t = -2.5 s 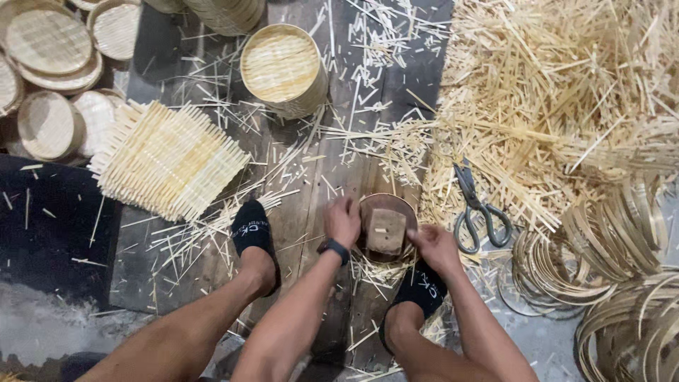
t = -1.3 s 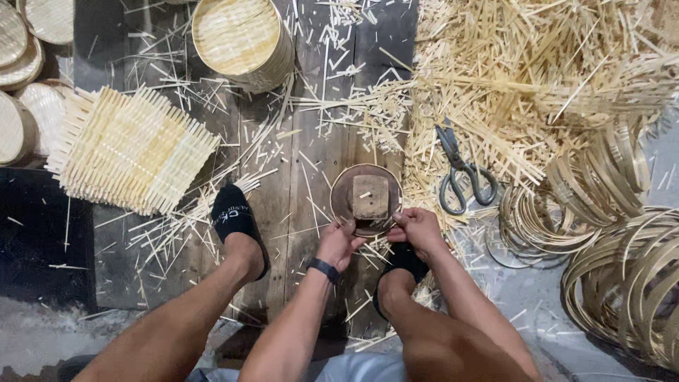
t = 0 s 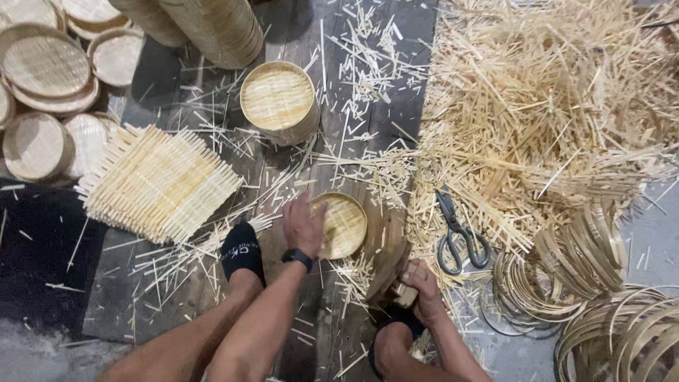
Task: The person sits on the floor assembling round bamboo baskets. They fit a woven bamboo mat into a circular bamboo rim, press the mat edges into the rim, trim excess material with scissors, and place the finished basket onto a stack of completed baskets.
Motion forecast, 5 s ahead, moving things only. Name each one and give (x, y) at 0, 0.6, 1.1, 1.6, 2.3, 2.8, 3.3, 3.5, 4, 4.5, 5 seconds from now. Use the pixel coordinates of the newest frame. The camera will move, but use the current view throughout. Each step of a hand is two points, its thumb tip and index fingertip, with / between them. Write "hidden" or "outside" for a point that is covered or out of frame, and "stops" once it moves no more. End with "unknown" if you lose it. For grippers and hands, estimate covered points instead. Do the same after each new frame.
round wooden mold with block handle: (393, 276) (399, 274) (402, 278) (383, 250) (372, 239) hidden hidden hidden hidden hidden hidden
round woven bamboo basket: (337, 225) (302, 107) (277, 92) stops
square woven bamboo mat: hidden hidden hidden (175, 176) (173, 168) (355, 229) (365, 246) (359, 253) (365, 262) stops
left hand: (326, 209)/(316, 203) (298, 157)/(308, 145) (286, 134)/(289, 129) (355, 205)/(345, 199) (200, 189)/(190, 173) (350, 283)/(363, 264) (328, 244)/(325, 237) (321, 250)/(318, 242) (288, 232)/(281, 222) (286, 223)/(283, 215) (327, 232)/(325, 218)
right hand: (406, 275)/(406, 265) (414, 277)/(404, 256) (419, 281)/(412, 263) (410, 250)/(394, 234) (394, 244)/(388, 256) (400, 242)/(409, 235) (395, 262)/(402, 258) (390, 271)/(393, 263) (600, 252)/(627, 250) (552, 307)/(552, 297) (540, 314)/(541, 313)

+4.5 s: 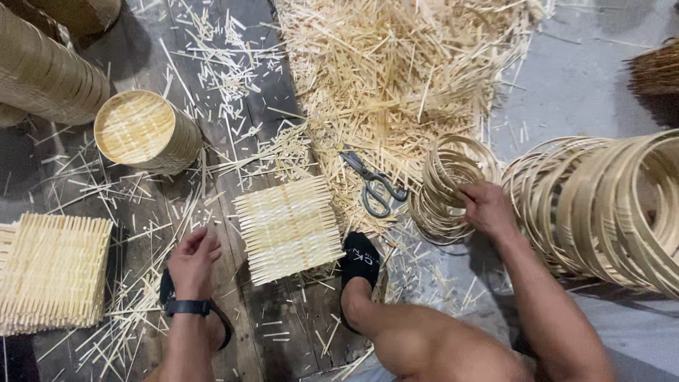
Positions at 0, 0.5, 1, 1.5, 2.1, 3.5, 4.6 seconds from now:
thin bamboo rim hoop: hidden hidden (347, 199) (305, 276) (247, 215) (296, 218) (302, 218)
left hand: (211, 235)/(207, 229) (241, 222)/(235, 211) (315, 210)/(313, 190) (234, 217)/(253, 240) (193, 205)/(213, 220) (264, 226)/(258, 220) (270, 226)/(262, 224)
right hand: (460, 194)/(458, 187) (457, 206)/(459, 205) (375, 197)/(375, 202) (269, 240)/(282, 228) (291, 183)/(285, 184) (324, 203)/(328, 196) (329, 206)/(335, 200)

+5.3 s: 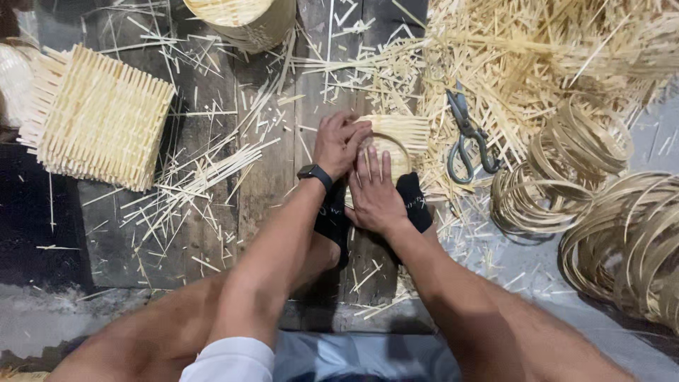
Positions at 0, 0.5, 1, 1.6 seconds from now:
square woven bamboo mat: (390, 149) (368, 174) (376, 161) (367, 179)
thin bamboo rim hoop: (382, 164) (367, 170) (372, 157) (343, 173)
left hand: (366, 129)/(368, 123) (362, 129)/(359, 130) (368, 143)/(363, 122) (335, 204)/(334, 188)
right hand: (344, 207)/(352, 162) (377, 129)/(382, 135) (493, 133)/(498, 134) (449, 162)/(459, 156)

